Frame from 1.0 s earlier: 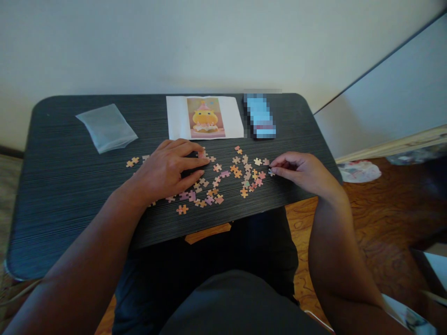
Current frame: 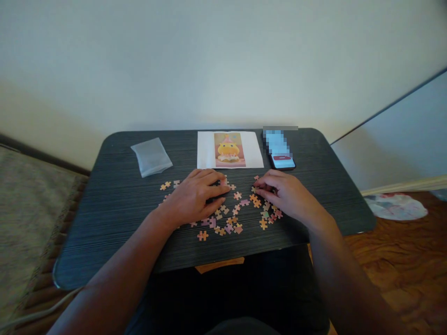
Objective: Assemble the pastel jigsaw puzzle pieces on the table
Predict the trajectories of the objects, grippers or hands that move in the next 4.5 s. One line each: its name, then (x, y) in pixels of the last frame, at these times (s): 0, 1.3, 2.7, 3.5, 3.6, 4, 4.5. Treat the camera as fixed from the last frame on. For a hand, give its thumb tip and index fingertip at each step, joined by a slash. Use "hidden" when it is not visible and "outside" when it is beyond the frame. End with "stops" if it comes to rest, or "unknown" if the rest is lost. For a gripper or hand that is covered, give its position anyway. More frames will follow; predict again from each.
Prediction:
beige jigsaw piece: (254, 189) (253, 189) (239, 185) (230, 189) (230, 189) (229, 189) (199, 157)
left hand: (224, 198)/(232, 191) (223, 197)/(232, 192) (223, 187)/(226, 185) (229, 195)/(236, 186) (229, 195)/(236, 186) (231, 197)/(232, 189) (199, 163)/(197, 153)
right hand: (256, 191)/(254, 190) (254, 190)/(257, 191) (241, 187)/(243, 184) (231, 192)/(236, 186) (231, 193)/(236, 186) (230, 189)/(235, 184) (250, 160)/(255, 164)

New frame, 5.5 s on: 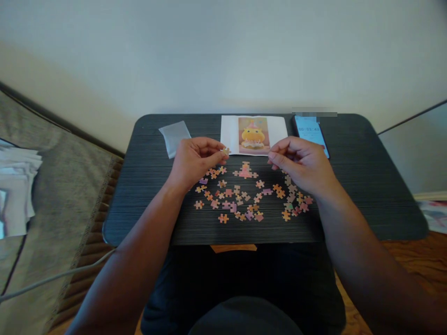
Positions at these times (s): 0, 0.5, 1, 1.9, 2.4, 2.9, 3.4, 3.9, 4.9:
beige jigsaw piece: (226, 151) (229, 154) (233, 155) (233, 157) (236, 159) (239, 161) stops
left hand: (230, 154)/(227, 151) (232, 154)/(228, 156) (235, 157)/(233, 152) (235, 160)/(234, 152) (236, 161)/(237, 156) (234, 162)/(239, 160) (236, 163)/(240, 159) (236, 163)/(240, 160) (234, 167)/(233, 166)
right hand: (268, 156)/(271, 157) (261, 168)/(256, 170) (261, 166)/(256, 168) (262, 166)/(257, 168) (261, 166)/(256, 169) (256, 169)/(252, 169) (250, 171)/(246, 166) stops

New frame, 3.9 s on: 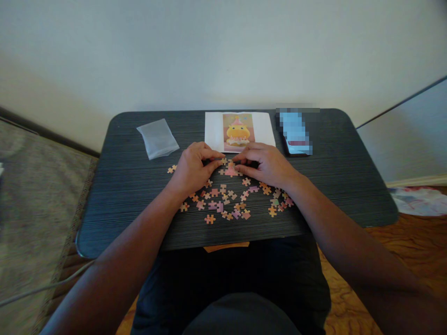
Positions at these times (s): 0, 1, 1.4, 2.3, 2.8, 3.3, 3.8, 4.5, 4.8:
left hand: (221, 161)/(225, 158) (219, 166)/(219, 164) (220, 166)/(218, 164) (218, 165)/(217, 164) (218, 165)/(218, 164) (219, 166)/(219, 165) (218, 163)/(223, 160) (218, 164)/(222, 165) (219, 163)/(221, 166)

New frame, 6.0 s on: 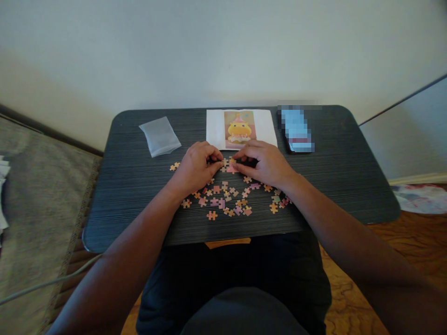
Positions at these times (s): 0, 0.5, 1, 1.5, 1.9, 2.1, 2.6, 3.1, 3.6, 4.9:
beige jigsaw piece: (226, 163) (226, 164) (227, 163) (227, 164) (227, 164) hidden hidden hidden hidden (214, 155)
left hand: (221, 163)/(221, 162) (222, 164)/(222, 164) (217, 167)/(231, 168) (217, 169)/(232, 172) (219, 169)/(230, 176) (217, 173)/(229, 176) (211, 174)/(229, 173) (215, 174)/(229, 172) (205, 175)/(232, 170) (202, 156)/(214, 154)

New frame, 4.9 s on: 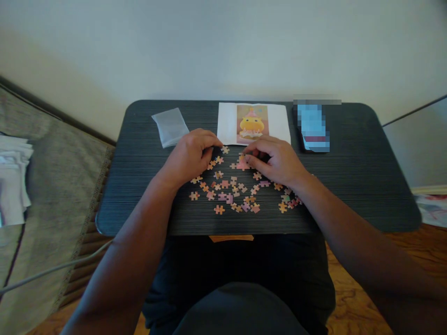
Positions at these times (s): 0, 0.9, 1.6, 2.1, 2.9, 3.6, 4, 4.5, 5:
left hand: (212, 149)/(225, 148) (222, 161)/(220, 162) (230, 179)/(220, 167) (227, 173)/(218, 168) (225, 169)/(219, 167) (224, 168)/(220, 167) (234, 167)/(237, 157) (241, 167)/(245, 163) (242, 165)/(246, 165)
right hand: (247, 159)/(246, 157) (260, 164)/(262, 167) (263, 168)/(266, 169) (288, 159)/(290, 163) (295, 199)/(287, 194) (297, 197)/(290, 193) stops

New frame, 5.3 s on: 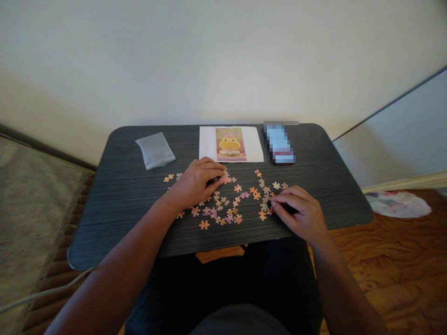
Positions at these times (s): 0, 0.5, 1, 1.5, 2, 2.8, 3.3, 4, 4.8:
beige jigsaw piece: hidden hidden (208, 167) (209, 167) (206, 169) (200, 172) stops
left hand: (224, 180)/(227, 179) (223, 179)/(228, 175) (207, 171)/(210, 171) (207, 170)/(210, 171) (206, 171)/(209, 172) (195, 167)/(199, 164) (187, 173)/(185, 171) (199, 183)/(202, 179) (201, 183)/(199, 184)
right hand: (275, 204)/(270, 201) (275, 202)/(270, 200) (280, 200)/(277, 201) (269, 219)/(263, 213) (266, 221)/(262, 215) (256, 221)/(260, 214) (262, 218)/(261, 216) stops

